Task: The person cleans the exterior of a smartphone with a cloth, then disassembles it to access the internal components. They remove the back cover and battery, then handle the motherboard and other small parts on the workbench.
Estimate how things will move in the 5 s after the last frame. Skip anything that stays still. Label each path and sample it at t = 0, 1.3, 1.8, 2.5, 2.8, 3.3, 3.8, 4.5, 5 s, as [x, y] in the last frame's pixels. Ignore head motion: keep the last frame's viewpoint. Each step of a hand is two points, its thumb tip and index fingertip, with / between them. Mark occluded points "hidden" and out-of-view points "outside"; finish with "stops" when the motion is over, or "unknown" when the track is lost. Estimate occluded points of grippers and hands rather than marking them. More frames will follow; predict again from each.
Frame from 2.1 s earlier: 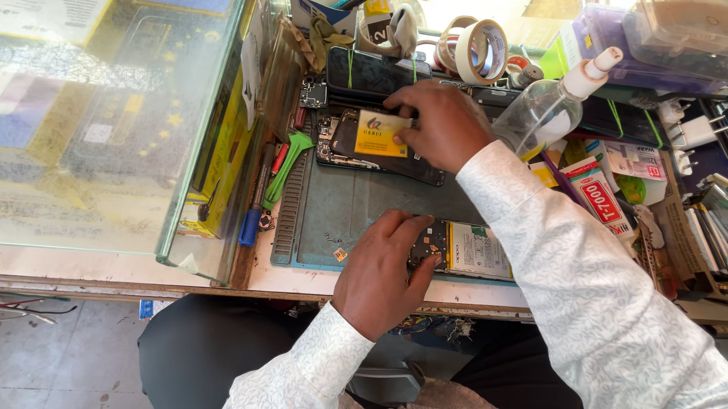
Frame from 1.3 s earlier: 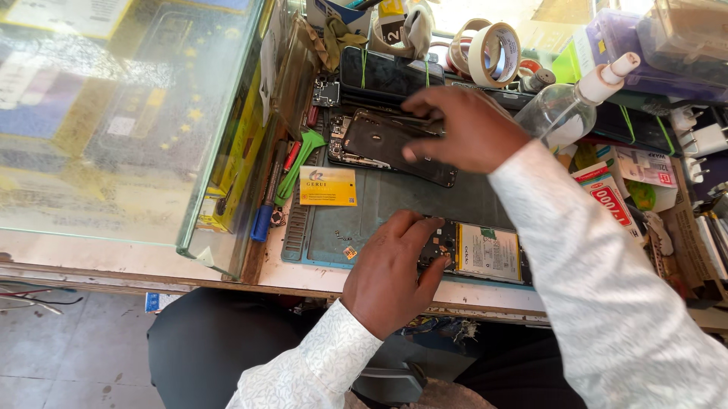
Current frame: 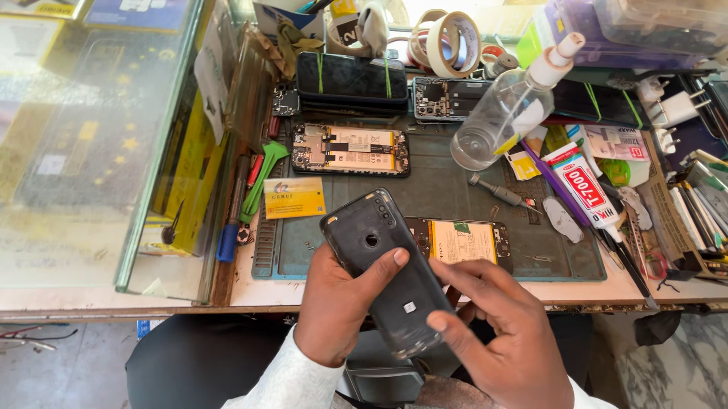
black phone back cover: [387, 273] [388, 287] [388, 288] [429, 273] [437, 274] [498, 220] [471, 212] [492, 205] [517, 195]
smartphone body with battery and screen: [458, 244] [458, 244] [458, 244] [458, 244] [458, 244] [458, 244] [442, 254] [465, 249] [496, 249]
left hand: [402, 255]/[396, 234] [415, 264]/[395, 232] [414, 267]/[392, 234] [392, 255]/[402, 232] [399, 253]/[408, 230] [356, 228]/[353, 195] [393, 275]/[395, 216] [394, 261]/[413, 180] [450, 264]/[444, 159]
right hand: [436, 323]/[438, 267] [430, 325]/[426, 270] [430, 325]/[427, 268] [478, 307]/[472, 269] [502, 306]/[440, 282] [541, 284]/[503, 229] [512, 268]/[495, 217] [535, 260]/[513, 212] [561, 243]/[522, 198]

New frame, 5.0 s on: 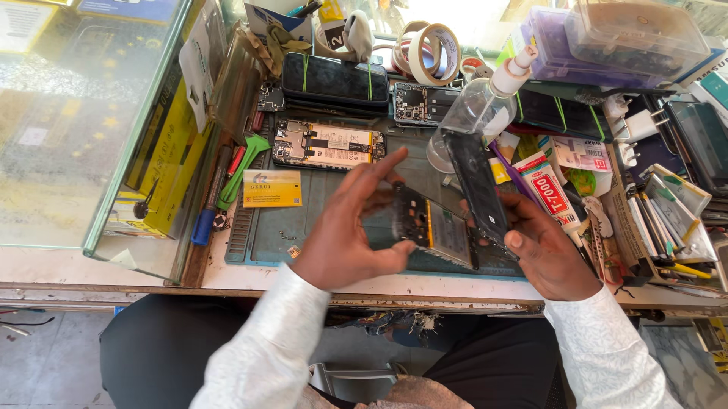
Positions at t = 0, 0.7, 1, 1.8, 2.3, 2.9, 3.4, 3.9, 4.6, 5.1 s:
black phone back cover: [479, 191] [491, 186] [482, 189] [410, 193] [389, 203] [392, 210] [396, 211] [394, 212] [387, 215] [414, 237]
smartphone body with battery and screen: [433, 226] [446, 217] [438, 214] [367, 207] [354, 213] [354, 216] [363, 218] [371, 216] [372, 218] [406, 237]
small piece of white tape: hidden hidden hidden hidden [389, 183] [393, 186] [394, 186] [394, 190] [395, 184] [432, 204]
left hand: [407, 249]/[404, 150] [440, 257]/[409, 157] [440, 245]/[413, 163] [347, 205]/[377, 180] [344, 213]/[401, 193] [323, 221]/[359, 173] [328, 220]/[364, 172] [397, 220]/[377, 185] [386, 212]/[394, 179] [399, 229]/[418, 180]
right hand: [514, 235]/[485, 195] [530, 227]/[488, 193] [515, 235]/[488, 194] [424, 257]/[433, 206] [394, 262]/[409, 210] [394, 264]/[410, 209] [394, 268]/[411, 210] [401, 272]/[413, 216] [422, 282]/[402, 254] [457, 288]/[446, 302]

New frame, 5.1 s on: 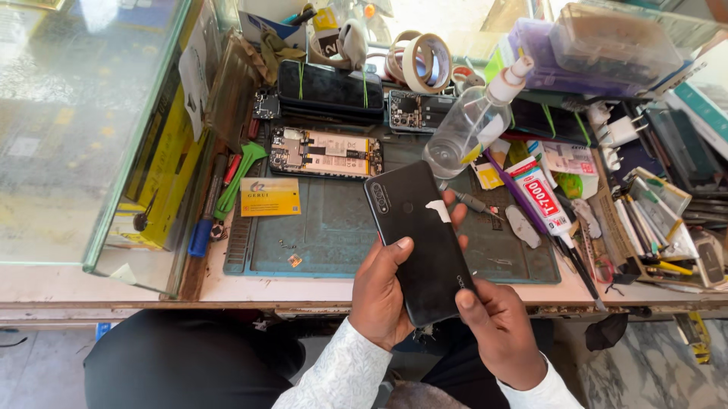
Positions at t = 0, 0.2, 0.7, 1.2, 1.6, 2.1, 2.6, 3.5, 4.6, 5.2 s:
black phone back cover: [421, 243] [421, 243] [408, 253] [412, 249] [423, 256] [427, 273] [438, 295] [404, 258] [436, 266] [431, 269]
smartphone body with battery and screen: [419, 244] [419, 244] [412, 253] [418, 250] [428, 256] [431, 273] [438, 295] [409, 258] [436, 266] [431, 269]
small piece of white tape: [438, 210] [440, 213] [421, 248] [425, 266] [446, 272] [452, 288] [459, 304] [413, 258] [464, 253] [468, 260]
left hand: [410, 236]/[425, 187] [409, 243]/[427, 194] [398, 242]/[414, 240] [399, 253]/[417, 251] [417, 265]/[431, 255] [421, 274]/[438, 261] [436, 288]/[451, 265] [390, 246]/[413, 259] [440, 250]/[438, 245] [436, 247]/[443, 242]
right hand: [463, 294]/[450, 308] [464, 295]/[455, 318] [425, 319]/[484, 329] [418, 284]/[450, 311] [426, 265]/[461, 294] [423, 270]/[450, 291] [444, 245]/[484, 281] [410, 280]/[434, 301] [451, 282]/[470, 247] [479, 257]/[477, 250]

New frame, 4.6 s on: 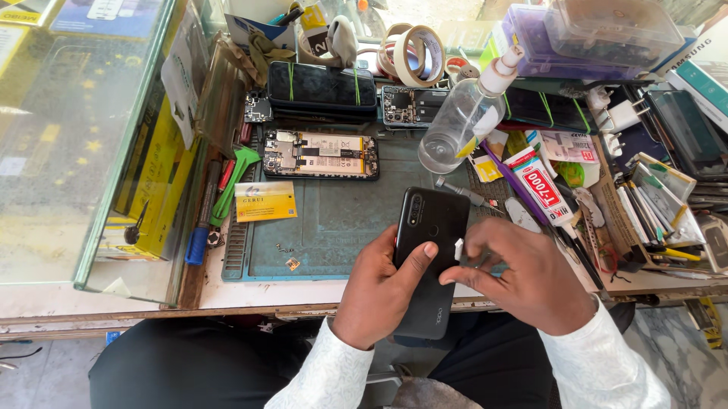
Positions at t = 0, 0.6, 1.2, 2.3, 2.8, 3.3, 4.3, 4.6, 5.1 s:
black phone back cover: [430, 264] [425, 266] [409, 259] [427, 274] [426, 276] [413, 274] [430, 288] [446, 253] [441, 259]
smartphone body with battery and screen: [430, 264] [425, 266] [414, 259] [427, 274] [426, 276] [418, 274] [433, 288] [446, 250] [441, 256]
small piece of white tape: [458, 249] [462, 256] [469, 273] [475, 241] [478, 247] [493, 250] [499, 193] [526, 218] [503, 241]
left hand: [433, 247]/[432, 242] [429, 245]/[437, 238] [400, 231]/[417, 230] [428, 251]/[433, 233] [426, 251]/[432, 236] [405, 244]/[424, 235] [438, 261]/[440, 250] [453, 269]/[426, 249] [425, 260]/[438, 244]
right hand: [446, 278]/[465, 243] [474, 252]/[470, 246] [485, 265]/[480, 267] [474, 249]/[478, 238] [472, 254]/[476, 240] [485, 264]/[498, 245] [491, 237]/[509, 192] [502, 247]/[536, 210] [473, 267]/[514, 239]

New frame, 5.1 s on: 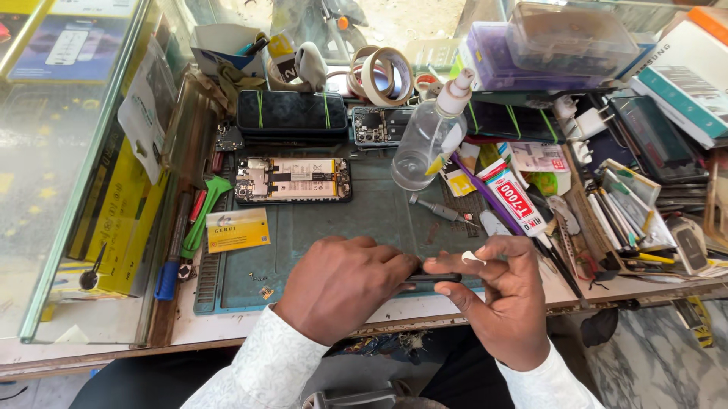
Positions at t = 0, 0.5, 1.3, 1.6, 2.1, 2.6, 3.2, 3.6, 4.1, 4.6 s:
black phone back cover: [412, 281] [411, 278] [396, 283] [393, 285] [384, 288] hidden hidden hidden hidden hidden
smartphone body with battery and screen: [412, 277] [411, 275] [396, 280] [393, 282] [384, 284] [400, 274] [405, 264] stops
small piece of white tape: [472, 258] [480, 255] [440, 262] [437, 263] [428, 274] [463, 257] [473, 235] [471, 238] stops
left hand: [395, 283]/[407, 266] [406, 292]/[405, 264] [390, 292]/[388, 276] [390, 293]/[388, 275] [364, 299]/[364, 278] [391, 338]/[379, 232] [401, 326]/[372, 226] stops
right hand: [445, 286]/[482, 256] [452, 286]/[485, 253] [420, 292]/[453, 260] [419, 288]/[445, 259] [420, 293]/[437, 268] [428, 290]/[467, 253] [433, 284]/[476, 226] [434, 285]/[475, 228] [433, 284]/[471, 229] [433, 286]/[470, 232]

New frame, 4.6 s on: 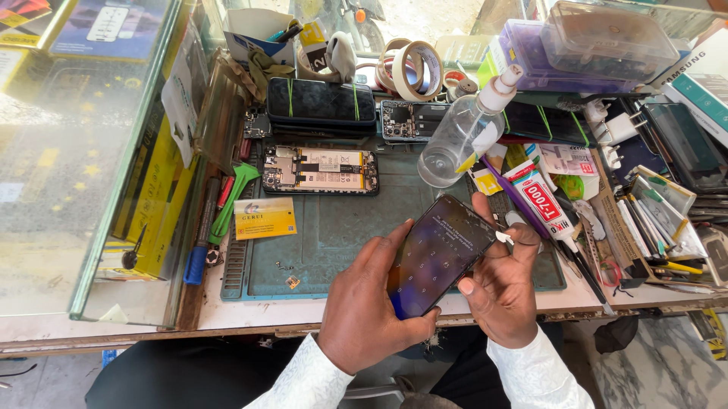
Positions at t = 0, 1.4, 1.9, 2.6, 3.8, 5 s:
smartphone body with battery and screen: [439, 258] [417, 244] [407, 242] [400, 237] [512, 393] [462, 359]
small piece of white tape: [504, 237] [521, 250] [461, 272] [536, 245] hidden hidden
left hand: [432, 318]/[406, 218] [424, 301]/[400, 219] [413, 280]/[408, 230] [408, 274]/[393, 224] outside/[494, 352] [408, 408]/[448, 329]
right hand: [465, 282]/[507, 230] [492, 268]/[528, 239] [445, 282]/[479, 268] [550, 249]/[548, 242] [289, 268]/[278, 257] [263, 254]/[266, 244]

